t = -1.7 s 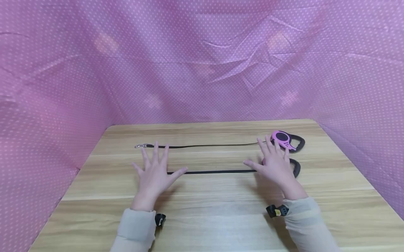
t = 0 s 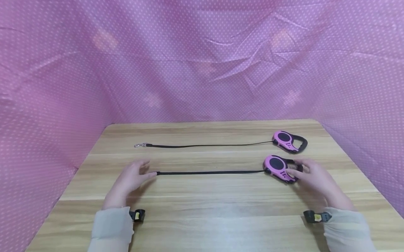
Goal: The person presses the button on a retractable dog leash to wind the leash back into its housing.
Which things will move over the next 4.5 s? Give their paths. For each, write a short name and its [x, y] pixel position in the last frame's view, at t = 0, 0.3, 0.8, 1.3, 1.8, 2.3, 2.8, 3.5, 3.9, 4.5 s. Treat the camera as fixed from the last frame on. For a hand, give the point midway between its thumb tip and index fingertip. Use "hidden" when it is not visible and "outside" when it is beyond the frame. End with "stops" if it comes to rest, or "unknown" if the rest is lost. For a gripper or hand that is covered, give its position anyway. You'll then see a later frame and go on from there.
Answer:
pink and black retractable dog leash: [279, 167] [278, 166] [278, 167] [277, 166] [279, 162] [281, 154] [278, 151] [275, 153] [275, 153] [273, 157]
left hand: [151, 166] [151, 169] [151, 176] [149, 179] [150, 170] [148, 159] [142, 154] [147, 155] [148, 155] [151, 156]
right hand: [286, 165] [282, 171] [280, 178] [281, 181] [281, 173] [285, 168] [282, 167] [279, 167] stops

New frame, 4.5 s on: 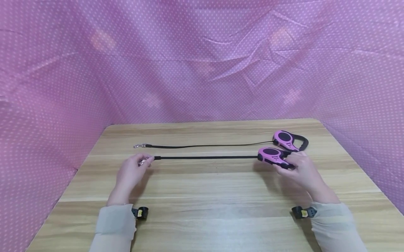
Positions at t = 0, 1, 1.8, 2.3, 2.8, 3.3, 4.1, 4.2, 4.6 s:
pink and black retractable dog leash: [273, 156] [269, 155] [265, 152] [261, 153] [260, 154] [258, 156] [256, 156] stops
left hand: [150, 157] [154, 157] [153, 157] [156, 158] [162, 160] [165, 161] [169, 161] stops
right hand: [279, 168] [275, 169] [269, 166] [266, 168] [264, 170] [263, 171] [261, 171] stops

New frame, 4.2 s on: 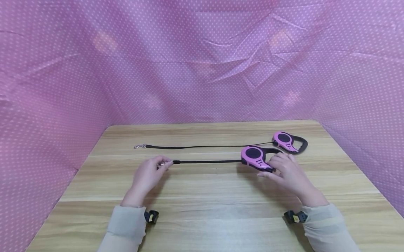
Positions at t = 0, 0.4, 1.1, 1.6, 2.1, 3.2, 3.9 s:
pink and black retractable dog leash: [255, 157] [253, 157] [251, 159] [249, 160] [247, 160] [244, 162] [242, 163]
left hand: [169, 162] [171, 162] [175, 163] [177, 165] [179, 165] [185, 168] [189, 168]
right hand: [260, 172] [259, 174] [257, 175] [255, 177] [254, 176] [249, 178] [248, 179]

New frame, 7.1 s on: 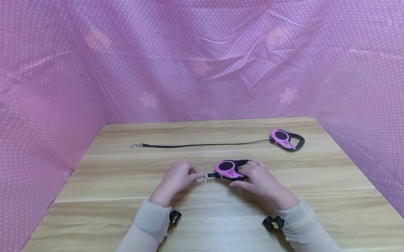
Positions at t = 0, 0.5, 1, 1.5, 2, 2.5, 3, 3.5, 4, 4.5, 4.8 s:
left hand: [198, 176] [196, 182] [195, 183] [194, 184] [188, 175] [168, 154] [149, 143] [140, 142] [141, 147] stops
right hand: [232, 183] [235, 192] [235, 194] [235, 194] [242, 178] [264, 153] [284, 139] [287, 139] [284, 147] [283, 148] [285, 152]

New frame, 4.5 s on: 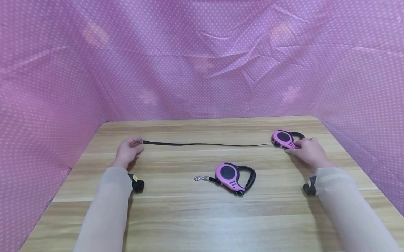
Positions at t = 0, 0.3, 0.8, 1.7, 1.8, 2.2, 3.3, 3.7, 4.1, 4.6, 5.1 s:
left hand: [140, 143] [142, 145] [141, 149] [136, 148] [135, 148] [135, 149] [133, 145] [134, 146] [135, 149] stops

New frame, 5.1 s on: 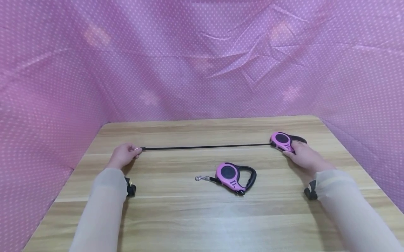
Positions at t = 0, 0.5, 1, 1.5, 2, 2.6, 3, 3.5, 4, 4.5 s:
pink and black retractable dog leash: [283, 141] [281, 141] [283, 140] [295, 132] [297, 133] [293, 129] [290, 129] [286, 130] [282, 131] [280, 133]
left hand: [137, 152] [138, 152] [138, 149] [136, 135] [126, 131] [128, 129] [131, 130] [135, 131] [138, 131] [142, 132]
right hand: [282, 152] [280, 151] [284, 148] [296, 139] [297, 141] [293, 139] [290, 140] [287, 142] [283, 143] [280, 144]

